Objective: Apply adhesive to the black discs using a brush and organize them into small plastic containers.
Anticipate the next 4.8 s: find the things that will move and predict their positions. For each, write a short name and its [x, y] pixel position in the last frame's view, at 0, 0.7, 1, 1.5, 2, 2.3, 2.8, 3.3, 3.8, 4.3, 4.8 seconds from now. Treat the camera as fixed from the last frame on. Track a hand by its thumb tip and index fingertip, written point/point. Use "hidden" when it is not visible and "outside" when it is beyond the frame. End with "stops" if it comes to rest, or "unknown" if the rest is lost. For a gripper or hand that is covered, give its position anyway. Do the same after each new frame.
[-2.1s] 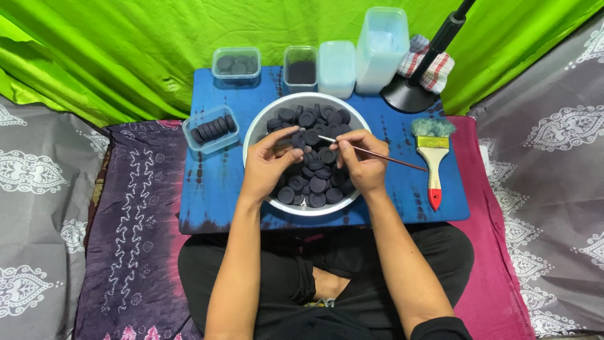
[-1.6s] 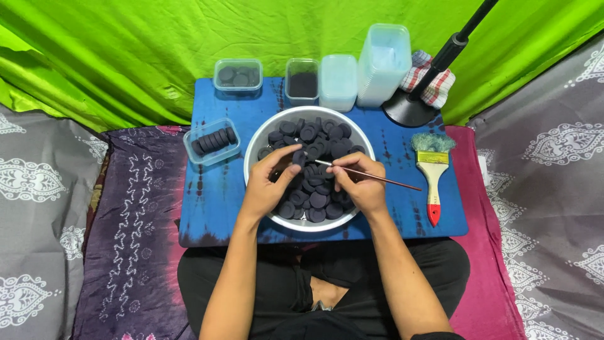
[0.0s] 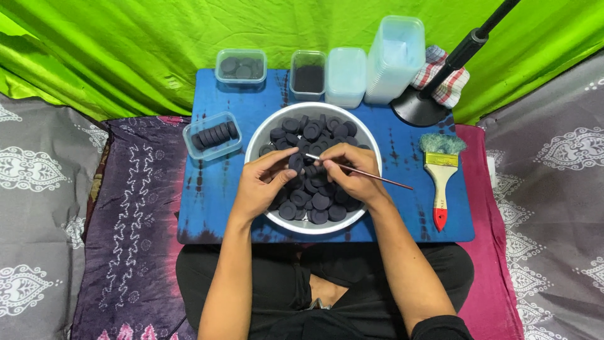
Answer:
right hand: [322, 160]/[317, 162] [319, 158]/[316, 160] [324, 156]/[319, 157] [315, 168]/[311, 173] [324, 155]/[317, 155] [325, 155]/[319, 155] [313, 171]/[310, 173] [322, 156]/[315, 157] [316, 167]/[311, 169] [320, 154]/[315, 154] [313, 167]/[309, 167]

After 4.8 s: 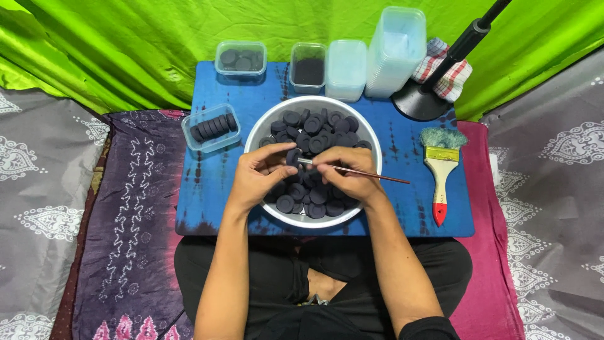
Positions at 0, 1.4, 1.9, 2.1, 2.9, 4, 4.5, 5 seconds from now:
right hand: [315, 163]/[311, 163] [321, 153]/[316, 153] [316, 170]/[314, 170] [323, 151]/[317, 151] [314, 163]/[312, 164] [316, 163]/[313, 165] [319, 157]/[315, 156] [317, 160]/[313, 160]

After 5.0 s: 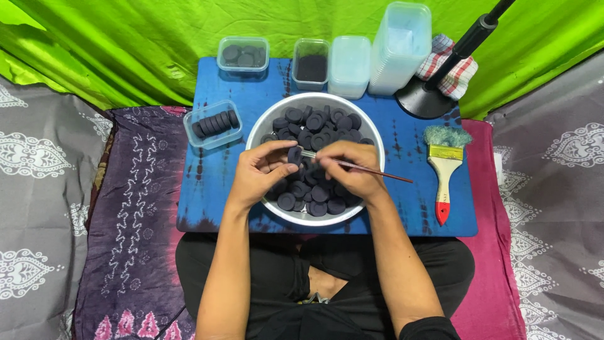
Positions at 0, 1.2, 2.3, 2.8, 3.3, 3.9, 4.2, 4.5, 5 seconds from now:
right hand: [320, 158]/[316, 158] [319, 162]/[316, 162] [319, 156]/[315, 156] [318, 158]/[313, 161] [317, 163]/[314, 167] [322, 155]/[316, 159] [321, 157]/[315, 161] [325, 154]/[320, 157] [315, 168]/[313, 172]

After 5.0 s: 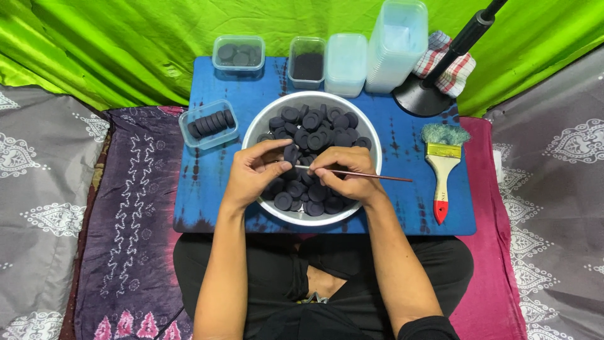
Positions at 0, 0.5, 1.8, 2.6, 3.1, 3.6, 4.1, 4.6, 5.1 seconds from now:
thin red-handled paintbrush: [351, 173] [355, 169] [354, 169] [360, 157] [354, 169] [359, 161] [355, 170] stops
left hand: [292, 164]/[290, 140] [292, 165]/[289, 140] [291, 162]/[288, 138] [290, 162]/[287, 138] [286, 158]/[286, 137] [284, 157]/[288, 138] [280, 154]/[289, 139] stops
right hand: [312, 166]/[311, 171] [317, 161]/[314, 163] [317, 159]/[312, 165] [328, 141]/[320, 143] [313, 159]/[312, 166] [326, 144]/[320, 145] [315, 159]/[312, 163] [320, 150]/[315, 151] [321, 156]/[318, 158]

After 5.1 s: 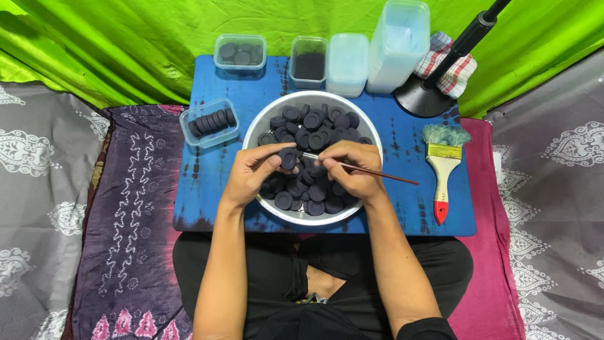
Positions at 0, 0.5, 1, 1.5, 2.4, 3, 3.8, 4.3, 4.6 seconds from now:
left hand: [280, 156]/[292, 145] [282, 157]/[297, 150] [283, 158]/[298, 152] [282, 158]/[297, 153] [291, 165]/[293, 142] stops
right hand: [323, 157]/[320, 159] [320, 162]/[316, 167] [326, 150]/[321, 153] [321, 161]/[317, 170] [322, 153]/[318, 155] [314, 165]/[311, 170] [314, 166]/[311, 167] [314, 169]/[312, 168] [321, 157]/[316, 155]

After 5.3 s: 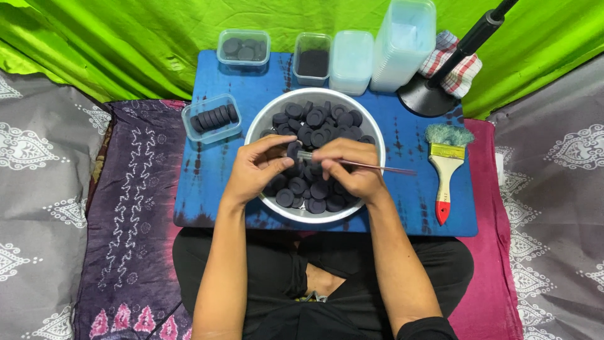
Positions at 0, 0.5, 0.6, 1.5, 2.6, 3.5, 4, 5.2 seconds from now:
right hand: [321, 157]/[314, 157] [323, 158]/[314, 158] [327, 150]/[319, 146] [327, 148]/[319, 149] [330, 146]/[321, 146] [328, 149]/[320, 150] [324, 153]/[316, 154] [325, 156]/[319, 160]

